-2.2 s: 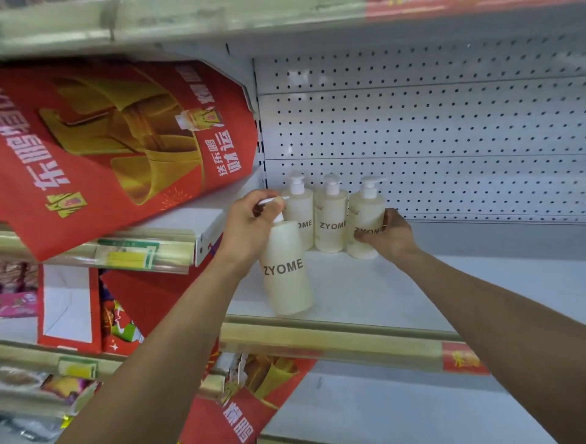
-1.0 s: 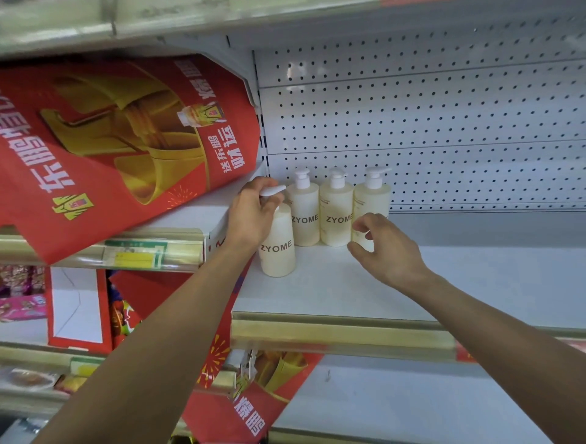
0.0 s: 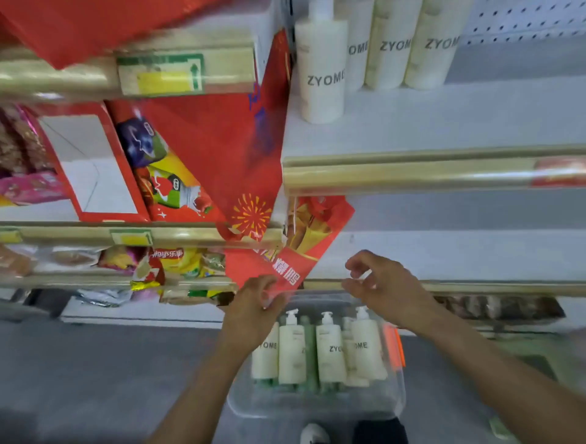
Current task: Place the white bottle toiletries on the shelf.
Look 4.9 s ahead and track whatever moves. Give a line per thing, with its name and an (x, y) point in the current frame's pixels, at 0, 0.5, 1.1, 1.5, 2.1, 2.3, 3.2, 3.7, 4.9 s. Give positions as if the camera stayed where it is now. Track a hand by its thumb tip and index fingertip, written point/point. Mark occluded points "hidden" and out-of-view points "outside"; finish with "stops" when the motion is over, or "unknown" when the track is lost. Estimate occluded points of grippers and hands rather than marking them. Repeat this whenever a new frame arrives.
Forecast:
white ZYOME pump bottle: (266, 352) (266, 352) (265, 347) (278, 344) (294, 298) (302, 267) (329, 128) (320, 137) (324, 139)
white ZYOME pump bottle: (292, 352) (292, 352) (292, 353) (314, 341) (365, 303) (393, 251) (395, 82) (393, 84) (388, 69)
left hand: (284, 295)/(276, 279) (273, 344)/(251, 334) (279, 347)/(266, 344) (283, 342)/(283, 338) (317, 300)/(308, 289) (334, 271)/(316, 252) (367, 104)/(341, 107) (355, 112)/(338, 121) (366, 120)/(325, 106)
right hand: (345, 281)/(348, 271) (295, 349)/(308, 345) (280, 338)/(295, 337) (307, 316)/(299, 325) (357, 273)/(336, 278) (390, 216)/(367, 219) (376, 79)/(424, 17) (368, 113)/(411, 63) (381, 86)/(426, 52)

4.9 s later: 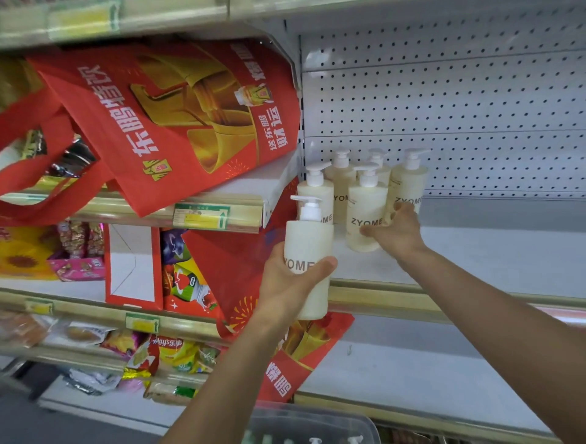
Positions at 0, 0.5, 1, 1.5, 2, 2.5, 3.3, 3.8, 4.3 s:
white ZYOME pump bottle: (309, 265) (389, 222) (419, 223) (415, 219) (428, 211) stops
left hand: (333, 261)/(308, 246) (412, 228)/(377, 190) (376, 223)/(377, 154) (382, 216)/(375, 157) (342, 298)/(333, 255) (291, 434)/(286, 401) outside outside outside/(296, 426)
right hand: (358, 228)/(393, 207) (384, 205)/(399, 182) (414, 213)/(433, 182) (414, 207)/(439, 171) (389, 286)/(396, 250) (338, 437)/(348, 416) outside outside (325, 427)/(337, 402)

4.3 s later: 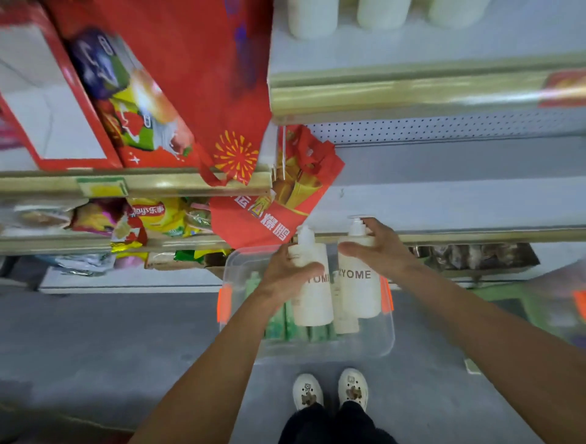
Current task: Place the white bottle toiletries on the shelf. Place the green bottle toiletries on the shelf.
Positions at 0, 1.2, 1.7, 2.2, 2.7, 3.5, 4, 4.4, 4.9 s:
white ZYOME pump bottle: (360, 275) outside outside outside outside outside outside stops
white ZYOME pump bottle: (310, 282) (288, 117) (285, 110) (310, 99) (398, 25) outside outside stops
left hand: (317, 270)/(307, 253) (304, 66)/(270, 65) (302, 59)/(273, 54) (346, 40)/outside outside outside outside (325, 204)/(316, 181) (307, 296)/(292, 283)
right hand: (340, 246)/(348, 225) outside outside outside outside outside outside (377, 184)/(376, 165) (343, 300)/(355, 285)

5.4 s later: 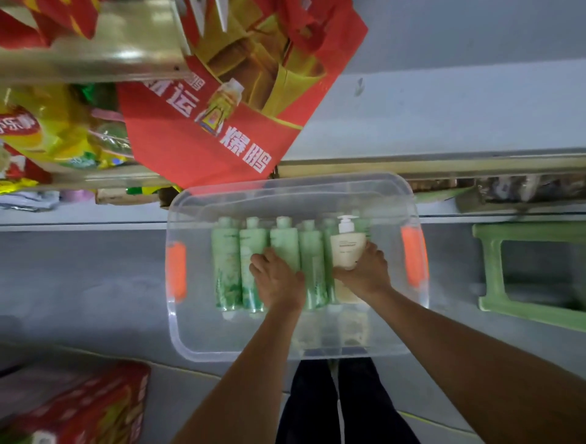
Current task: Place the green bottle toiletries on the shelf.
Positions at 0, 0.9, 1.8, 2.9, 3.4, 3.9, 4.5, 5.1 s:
white ZYOME pump bottle: (349, 261) (362, 300) (399, 348) hidden hidden hidden hidden hidden
green capped bottle: (286, 252) (290, 287) (286, 331) hidden hidden hidden hidden hidden
left hand: (298, 272)/(270, 255) (303, 285)/(270, 260) (310, 272)/(296, 259) unknown
right hand: (333, 272)/(365, 251) (334, 288)/(361, 262) (356, 298)/(384, 265) unknown

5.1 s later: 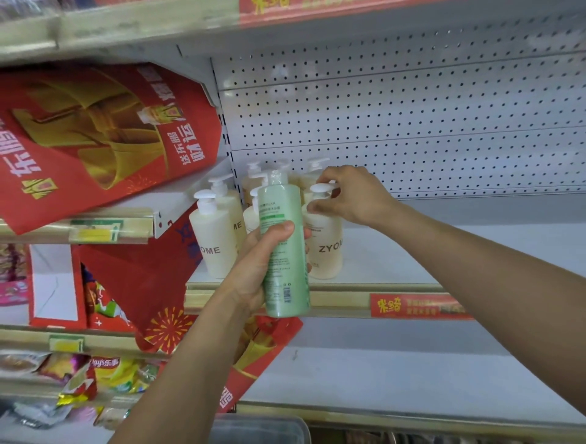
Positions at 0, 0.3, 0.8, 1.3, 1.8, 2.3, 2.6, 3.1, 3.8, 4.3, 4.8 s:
white ZYOME pump bottle: (323, 238) (327, 223) stops
green capped bottle: (284, 247) (294, 251) (338, 240) (378, 210) (387, 186) (375, 188) (374, 190) (375, 179) stops
left hand: (297, 230)/(307, 229) (309, 233)/(323, 237) (339, 204)/(368, 228) (384, 174)/(386, 188) (391, 119)/(386, 115) (399, 132)/(392, 153) (388, 141)/(374, 132) (338, 208)/(336, 194) outside outside outside
right hand: (306, 207)/(319, 193) (312, 175)/(314, 163) (317, 173)/(326, 163) (360, 163)/(369, 165) (372, 168)/(385, 150) (362, 172)/(371, 155) (366, 174)/(380, 149) (371, 221)/(372, 204) outside outside outside

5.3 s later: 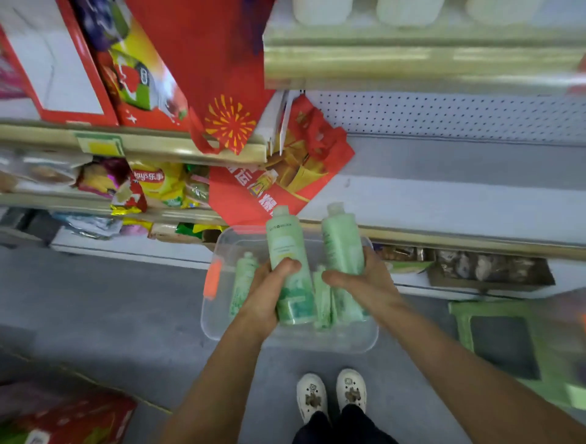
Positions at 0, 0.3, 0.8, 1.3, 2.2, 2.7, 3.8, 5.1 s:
green capped bottle: (290, 267) (337, 196) outside outside outside outside outside hidden
green capped bottle: (344, 264) (435, 201) outside outside outside hidden hidden hidden
left hand: (305, 267)/(299, 263) (376, 190)/(356, 183) outside outside outside outside outside (283, 261)/(273, 252)
right hand: (321, 277)/(341, 259) (389, 216)/(418, 189) outside outside outside outside outside (349, 263)/(348, 251)

